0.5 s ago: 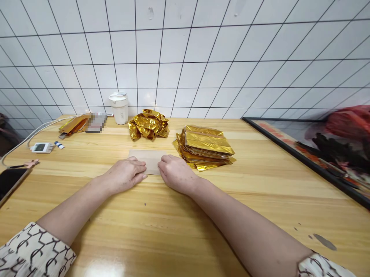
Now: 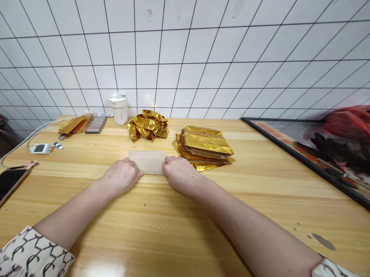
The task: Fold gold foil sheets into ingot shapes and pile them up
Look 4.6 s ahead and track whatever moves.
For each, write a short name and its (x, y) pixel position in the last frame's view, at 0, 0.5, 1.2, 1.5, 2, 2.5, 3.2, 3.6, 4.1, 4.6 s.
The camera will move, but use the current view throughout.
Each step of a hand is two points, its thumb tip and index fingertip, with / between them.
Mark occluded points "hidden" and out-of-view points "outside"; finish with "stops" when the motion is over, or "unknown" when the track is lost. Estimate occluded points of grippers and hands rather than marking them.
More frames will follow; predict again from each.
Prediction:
left hand: (141, 172)/(133, 176) (153, 186)/(156, 170) (145, 185)/(150, 170) (138, 179)/(138, 177) (142, 170)/(139, 175) (146, 171)/(149, 174) (140, 170)/(145, 166) (134, 166)/(136, 167) (131, 168)/(134, 166) (132, 169)/(134, 165)
right hand: (170, 170)/(166, 170) (162, 170)/(161, 170) (156, 182)/(152, 168) (166, 182)/(163, 178) (168, 182)/(166, 182) (153, 173)/(151, 172) (155, 169)/(151, 165) (162, 167)/(157, 164) (165, 166)/(160, 163) (165, 166)/(159, 148)

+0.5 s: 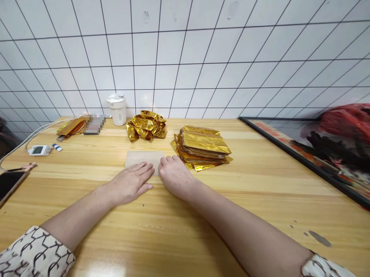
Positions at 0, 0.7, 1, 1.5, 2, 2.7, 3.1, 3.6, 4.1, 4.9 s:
left hand: (152, 186)/(155, 170) (144, 186)/(149, 170) (137, 180)/(137, 177) (141, 170)/(138, 175) (145, 171)/(148, 174) (139, 170)/(143, 166) (132, 167)/(135, 167) (130, 168)/(133, 167) (131, 169)/(133, 165) (131, 165)/(132, 146)
right hand: (160, 170)/(160, 170) (154, 182)/(151, 168) (164, 182)/(161, 178) (166, 182)/(164, 182) (152, 173)/(150, 172) (154, 169)/(150, 165) (161, 167)/(156, 164) (164, 166)/(159, 163) (164, 166)/(157, 148) (162, 166)/(157, 150)

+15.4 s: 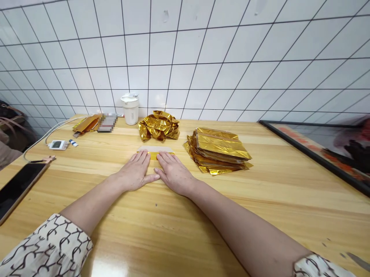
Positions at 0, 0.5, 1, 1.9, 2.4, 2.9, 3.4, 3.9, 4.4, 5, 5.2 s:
gold foil sheet with tan paper backing: (155, 154) (157, 154) (157, 154) (154, 154) (156, 155) (156, 156) (160, 160) stops
left hand: (160, 175)/(150, 155) (160, 176)/(152, 156) (158, 175)/(155, 157) (139, 160)/(144, 158) (137, 157)/(142, 158) (143, 161)/(147, 166) (145, 164)/(145, 165) (142, 158)/(142, 161) (141, 157)/(140, 160) (140, 156)/(140, 158) (140, 157)/(145, 158)
right hand: (154, 168)/(155, 155) (164, 162)/(169, 162) (146, 169)/(147, 154) (162, 163)/(164, 161) (169, 161)/(171, 164) (152, 168)/(153, 165) (152, 165)/(154, 167) (152, 167)/(151, 168) (153, 167)/(145, 160) (153, 169)/(150, 171) (153, 169)/(151, 171)

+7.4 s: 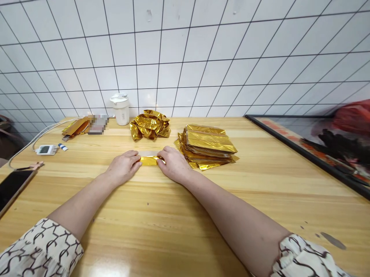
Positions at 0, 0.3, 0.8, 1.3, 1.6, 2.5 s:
left hand: (140, 161)/(141, 163) (141, 161)/(141, 165) (145, 166)/(146, 166) (160, 183)/(158, 163) stops
right hand: (158, 158)/(157, 158) (162, 154)/(159, 153) stops

